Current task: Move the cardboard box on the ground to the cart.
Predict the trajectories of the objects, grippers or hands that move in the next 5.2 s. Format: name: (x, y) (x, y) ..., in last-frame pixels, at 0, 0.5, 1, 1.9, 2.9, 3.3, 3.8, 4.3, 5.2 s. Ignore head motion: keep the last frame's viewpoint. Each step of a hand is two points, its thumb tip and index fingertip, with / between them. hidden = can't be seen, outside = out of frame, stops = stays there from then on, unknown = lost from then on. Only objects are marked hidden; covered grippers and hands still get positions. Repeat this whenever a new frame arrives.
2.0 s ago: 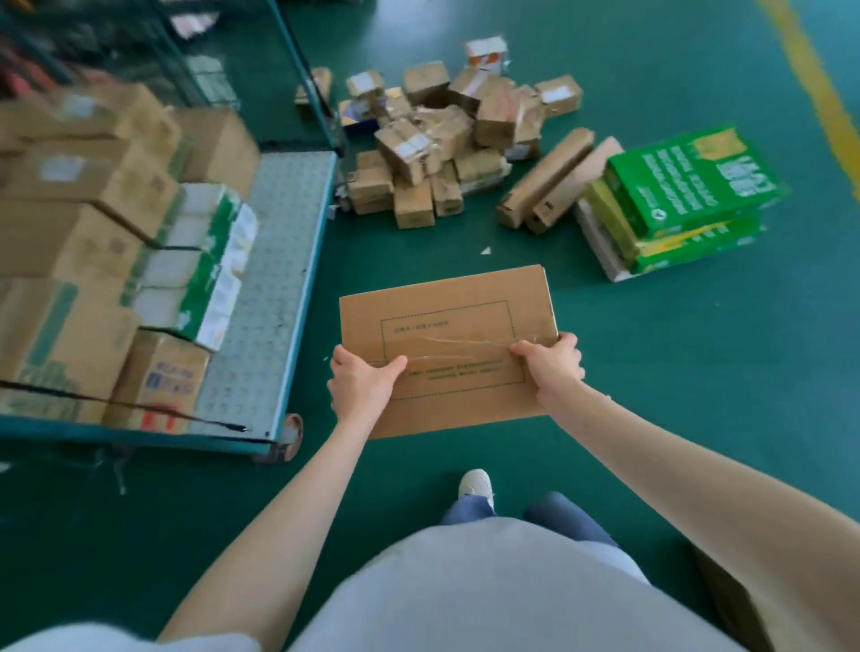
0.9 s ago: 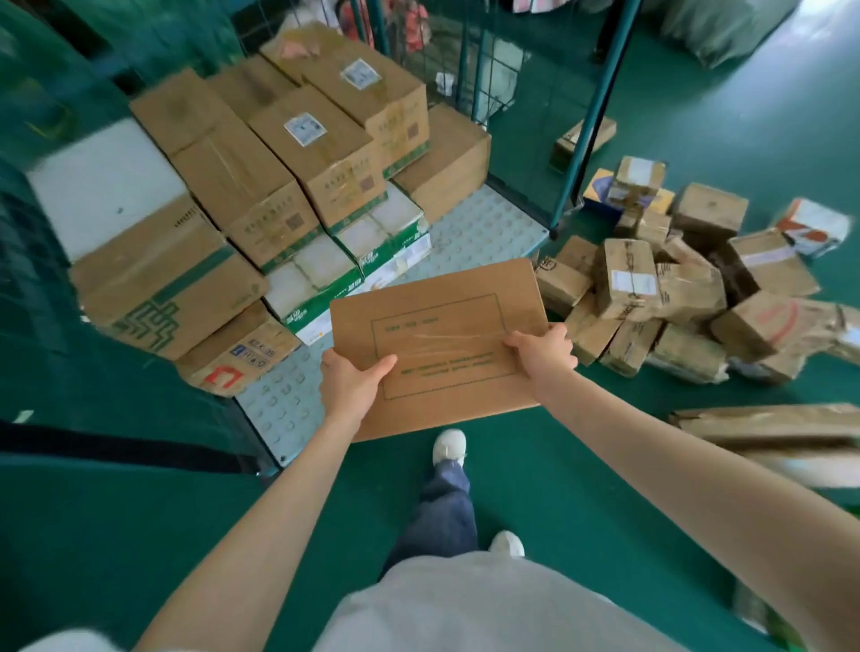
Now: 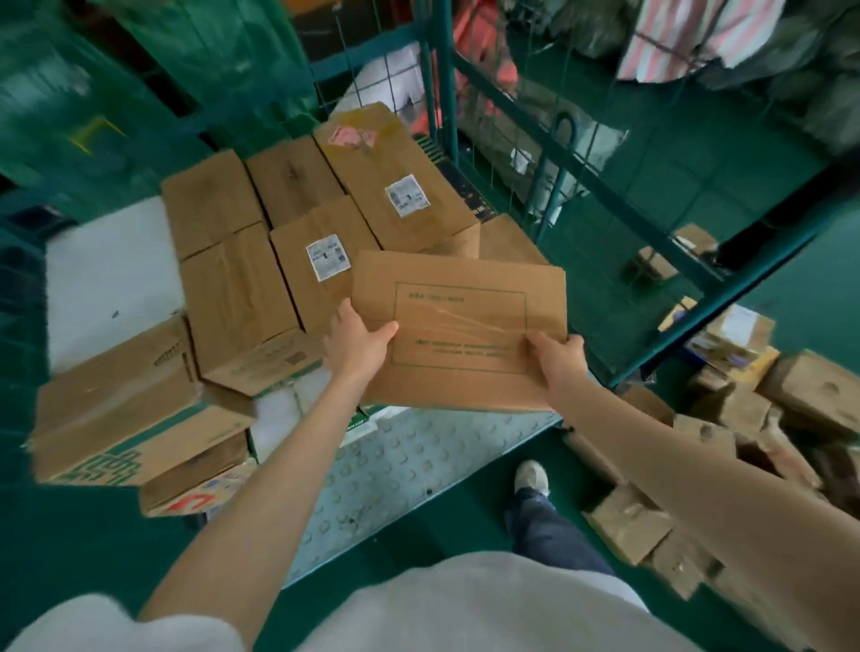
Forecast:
brown China Post cardboard box with green print: (460, 329) (452, 206) (428, 172) (485, 120) (453, 94) (425, 115) (405, 142) (331, 134) (12, 211)
left hand: (395, 317)/(352, 300) (378, 174)/(352, 161) (328, 74)/(328, 93) (484, 137)/(435, 154) (424, 136)/(422, 135) (382, 139)/(381, 152) (391, 161)/(373, 185) (301, 164)/(276, 173) outside
right hand: (531, 329)/(554, 338) (535, 186)/(554, 182) (493, 76)/(497, 82) (550, 101)/(568, 107) (500, 90)/(530, 73) (441, 146)/(429, 108) (452, 132)/(458, 104) (377, 150)/(394, 104) (65, 206)/(66, 156)

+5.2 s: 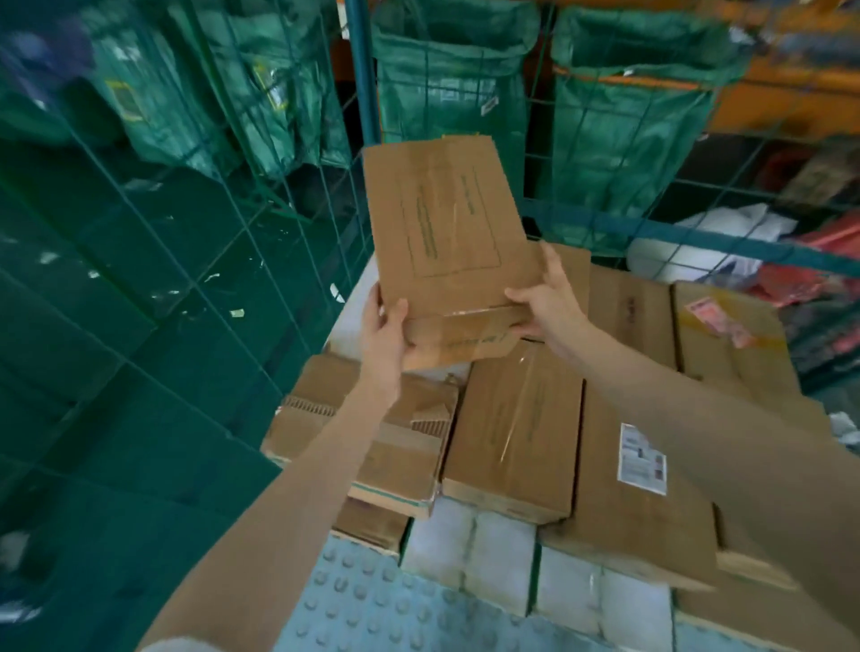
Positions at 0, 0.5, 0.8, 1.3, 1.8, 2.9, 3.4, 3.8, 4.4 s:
brown China Post cardboard box with green print: (446, 245) (447, 278) (406, 261) (409, 255) (431, 218) (432, 214) (437, 222) (437, 222) hidden
left hand: (401, 301)/(384, 280) (419, 331)/(414, 315) (374, 303)/(367, 263) (375, 372)/(339, 329) (372, 440)/(335, 374) (366, 434)/(341, 383) (317, 451)/(331, 454) outside outside
right hand: (506, 289)/(539, 242) (480, 288)/(534, 258) (465, 269)/(497, 232) (438, 288)/(435, 242) (463, 239)/(456, 199) (471, 262)/(475, 228) (447, 385)/(446, 386) (410, 571)/(408, 556) outside

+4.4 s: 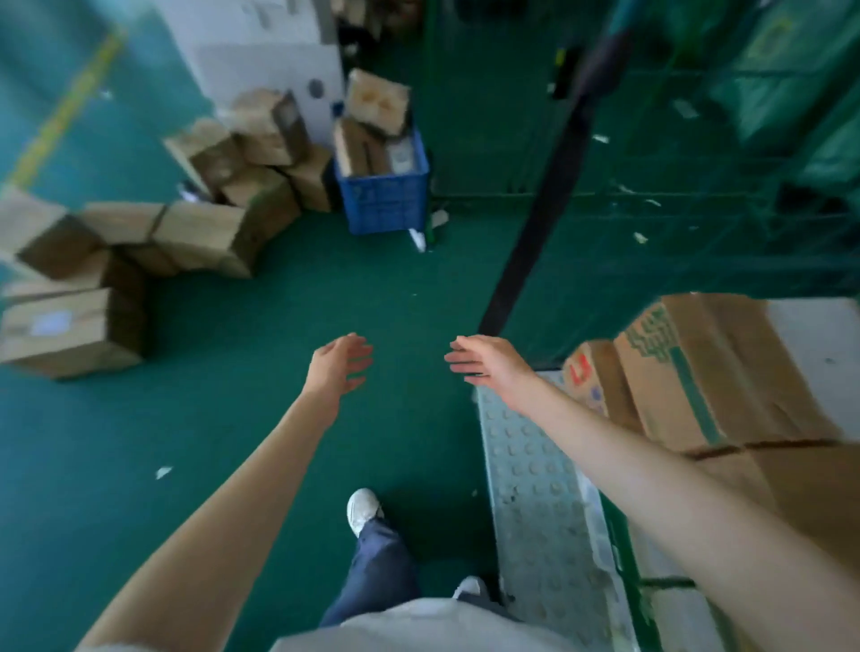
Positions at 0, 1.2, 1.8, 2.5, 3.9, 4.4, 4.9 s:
worn brown cardboard box with clear tape: (208, 238) (208, 238) (208, 238) (208, 236) (121, 219) (186, 323) (307, 409)
left hand: (354, 339)/(369, 345) (109, 212)/(126, 216) (108, 147)/(123, 151) (196, 218)/(179, 234) (123, 156)/(113, 193) (190, 236)/(210, 274) (294, 307)/(345, 333)
right hand: (455, 342)/(450, 351) (198, 164)/(201, 177) (172, 120)/(175, 130) (203, 204)/(211, 195) (100, 145)/(100, 154) (150, 241)/(137, 260) (251, 327)/(239, 366)

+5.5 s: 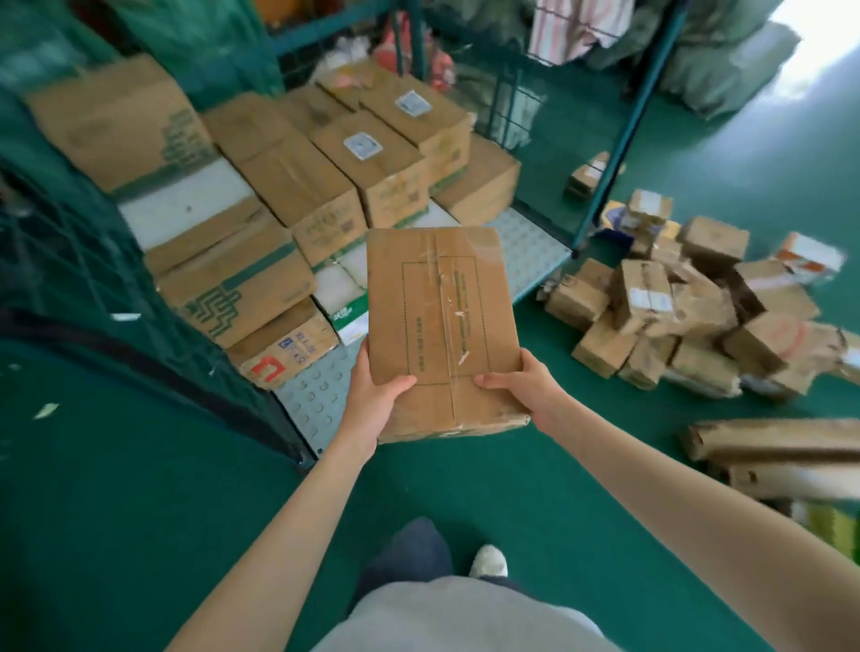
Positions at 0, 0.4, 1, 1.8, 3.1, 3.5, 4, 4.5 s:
worn brown cardboard box with clear tape: (443, 331) (365, 240) (275, 178) (213, 166) (147, 160) (149, 164) stops
left hand: (413, 373)/(375, 336) (343, 270)/(299, 251) (250, 183)/(211, 185) (247, 135)/(214, 181) (158, 169)/(115, 157) (155, 178)/(111, 159) (142, 146)/(151, 158) (246, 187)/(259, 190)
right hand: (472, 377)/(494, 351) (406, 267)/(415, 238) (312, 165)/(318, 147) (266, 115)/(271, 121) (191, 116)/(182, 96) (185, 112)/(196, 101) (217, 124)/(224, 135) (303, 145)/(308, 157)

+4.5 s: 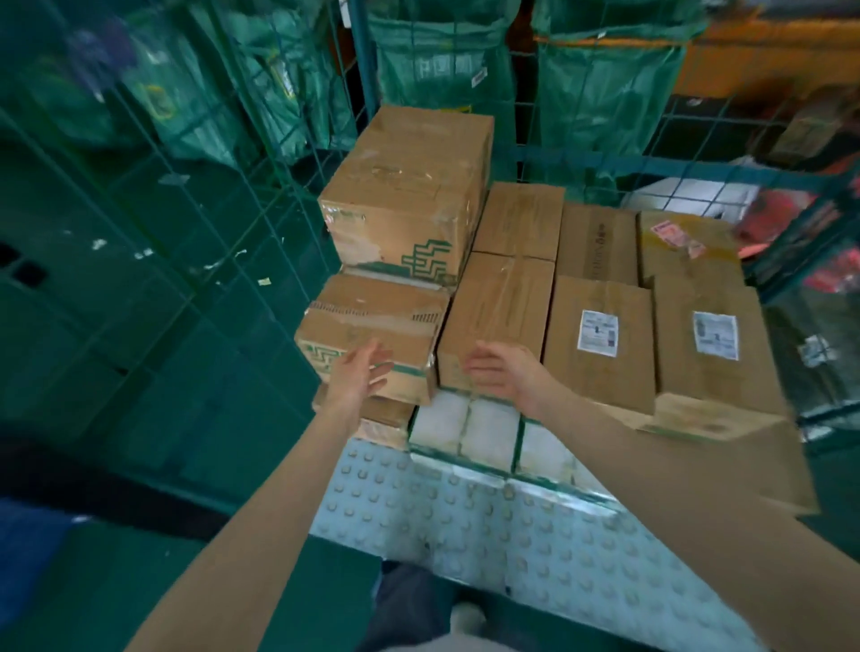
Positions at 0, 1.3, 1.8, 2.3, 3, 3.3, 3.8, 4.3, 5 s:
left hand: (375, 342)/(389, 349) outside outside unknown
right hand: (472, 344)/(465, 359) outside outside outside unknown

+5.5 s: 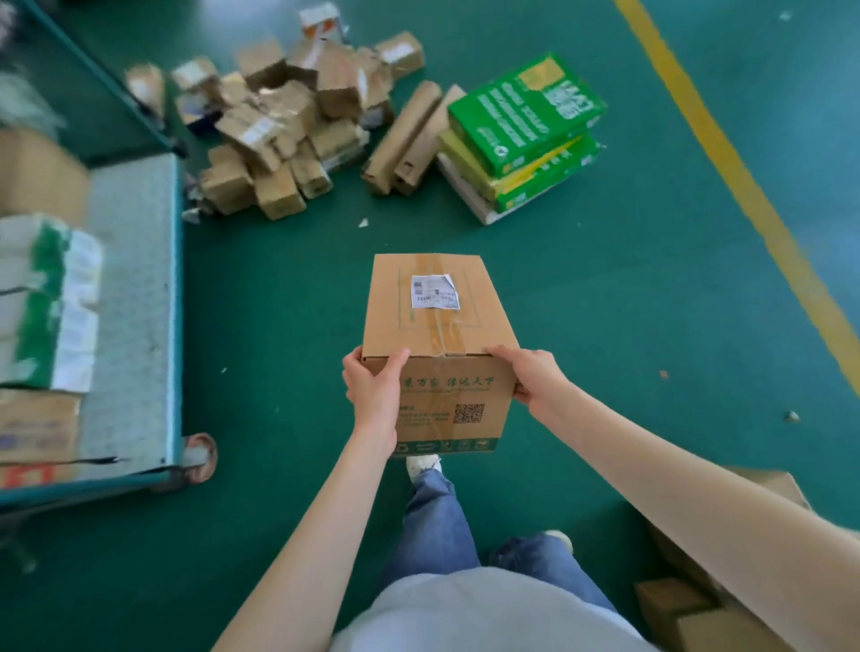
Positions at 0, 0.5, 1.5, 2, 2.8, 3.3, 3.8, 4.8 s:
brown cardboard box with white shipping label: (438, 347) (233, 291) outside outside outside outside outside outside
left hand: (404, 342)/(374, 347) (169, 296)/(154, 314) outside outside outside outside outside outside
right hand: (487, 347)/(496, 357) (268, 275)/(280, 281) outside outside outside outside outside outside

